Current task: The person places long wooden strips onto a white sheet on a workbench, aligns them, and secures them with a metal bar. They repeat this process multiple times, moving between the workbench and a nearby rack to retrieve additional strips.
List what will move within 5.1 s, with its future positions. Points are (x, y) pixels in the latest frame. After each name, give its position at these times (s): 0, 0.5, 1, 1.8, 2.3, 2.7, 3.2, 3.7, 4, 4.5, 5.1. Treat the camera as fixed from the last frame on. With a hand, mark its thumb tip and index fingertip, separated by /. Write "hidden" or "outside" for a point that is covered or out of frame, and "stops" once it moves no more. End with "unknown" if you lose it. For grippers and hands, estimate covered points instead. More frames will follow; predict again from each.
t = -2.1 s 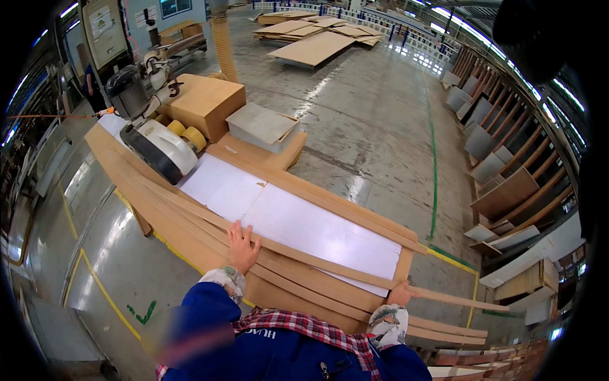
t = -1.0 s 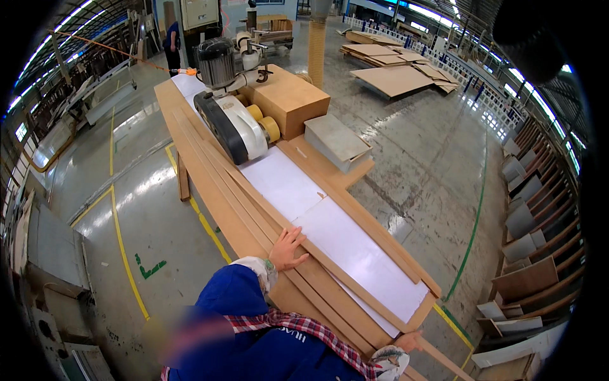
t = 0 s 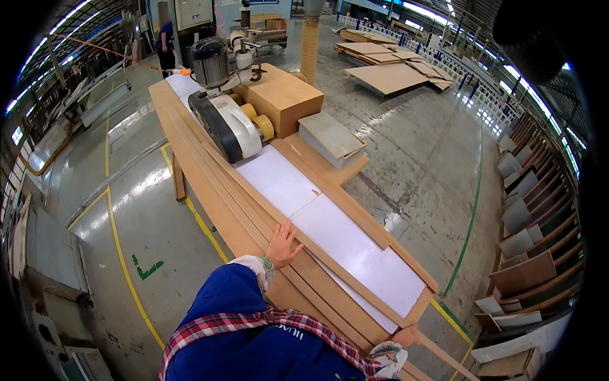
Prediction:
long wooden strip: (322, 255) (341, 266) (363, 269) (366, 269) (374, 268) (367, 275) (369, 244) (367, 227) (360, 218) (354, 203) (346, 204)
left hand: (300, 248)/(295, 231) (314, 258)/(312, 239) (344, 271)/(347, 258) (341, 254)/(335, 231) (359, 259)/(352, 236) unknown
right hand: (417, 323)/(419, 343) (425, 330)/(421, 336) (436, 337)/(433, 336) (444, 343)/(438, 344) (436, 345)/(438, 347) (448, 347)/(444, 346) (451, 340)/(447, 338) (453, 319)/(449, 317) (446, 307)/(442, 305) (428, 295)/(431, 293) (424, 283)/(421, 282)

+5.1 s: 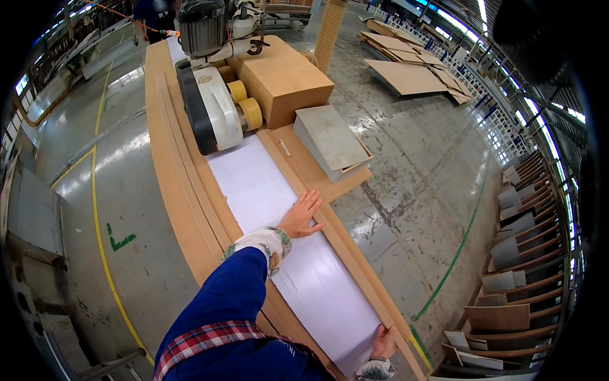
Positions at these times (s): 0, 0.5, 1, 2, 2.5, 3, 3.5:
long wooden strip: (333, 238) (326, 266) stops
long wooden strip: (275, 301) (275, 301) (271, 299) (275, 285) (291, 286) (287, 288) (282, 288)
left hand: (324, 224)/(320, 199) (321, 239)/(319, 218) (276, 298)/(278, 283) (269, 271)/(278, 257) (298, 301)/(305, 289) (271, 274)/(270, 248) (266, 271)/(264, 244)
right hand: (398, 327)/(395, 323) (361, 316)/(357, 321) (283, 338)/(299, 326) (355, 362)/(369, 362) (376, 359)/(371, 360) (375, 362)/(366, 369) (376, 365)/(366, 373)

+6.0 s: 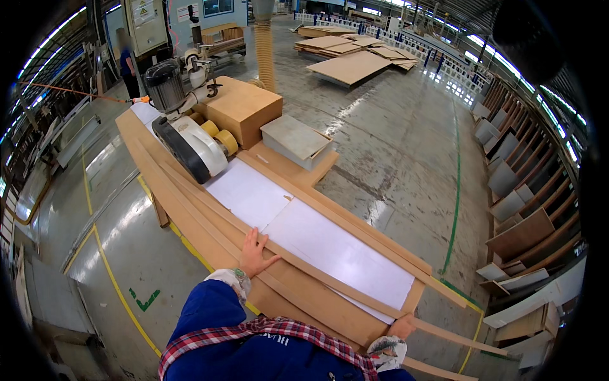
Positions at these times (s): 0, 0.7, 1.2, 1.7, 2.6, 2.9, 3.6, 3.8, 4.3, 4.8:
right hand: (413, 313)/(409, 327) (413, 312)/(409, 327) (413, 312)/(412, 327) (413, 312)/(410, 327) (413, 310)/(415, 317) stops

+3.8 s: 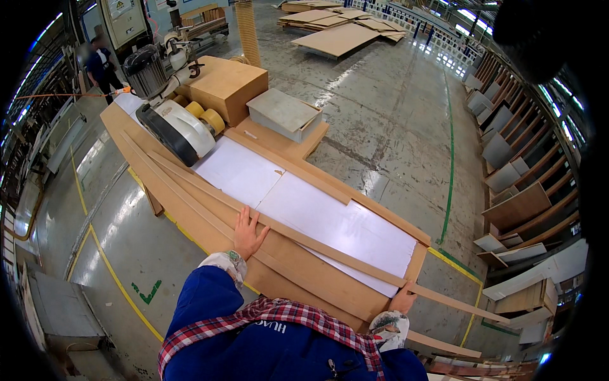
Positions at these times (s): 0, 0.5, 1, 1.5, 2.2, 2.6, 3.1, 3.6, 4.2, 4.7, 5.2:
long wooden strip: (308, 242) (309, 242) (309, 243) (314, 242) (338, 241) (359, 240) (352, 219) (343, 209) (335, 197) (325, 189) (357, 206)
left hand: (267, 228)/(257, 212) (268, 228)/(258, 212) (267, 229)/(259, 212) (268, 229)/(260, 212) (324, 239)/(320, 224) (357, 243)/(356, 230) (358, 220)/(357, 209) (336, 210)/(335, 199) (311, 193)/(311, 182) (293, 180)/(293, 171) (283, 178)/(279, 167)
right hand: (411, 281)/(414, 290) (411, 282)/(415, 290) (412, 282)/(414, 291) (420, 284)/(417, 285) (449, 295)/(447, 295) (448, 296)/(449, 296) (453, 281)/(454, 278) (441, 275)/(442, 272) (434, 258)/(429, 257) (417, 249)/(415, 249) (346, 272)/(346, 272)

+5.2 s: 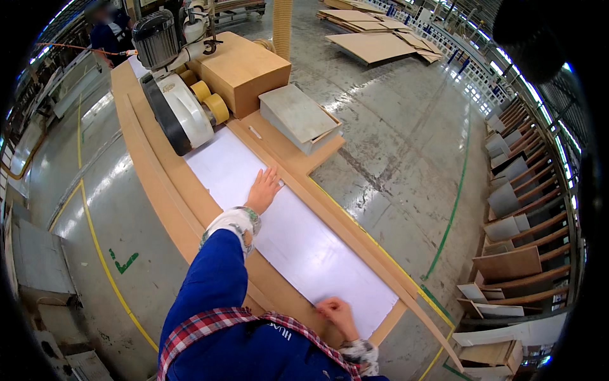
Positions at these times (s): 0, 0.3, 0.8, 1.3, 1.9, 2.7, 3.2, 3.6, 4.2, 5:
long wooden strip: (260, 298) (262, 296) (294, 294) (313, 296) (321, 296) (317, 292) (298, 277) (299, 272) (300, 278) (304, 281)
left hand: (278, 188)/(276, 175) (272, 246)/(272, 233) (237, 247)/(238, 231) (256, 257)/(263, 246) (266, 260)/(269, 245) stops
right hand: (322, 305)/(322, 304) (281, 320)/(284, 307) (337, 333)/(342, 323) (384, 337)/(392, 345) (384, 328)/(386, 349) stops

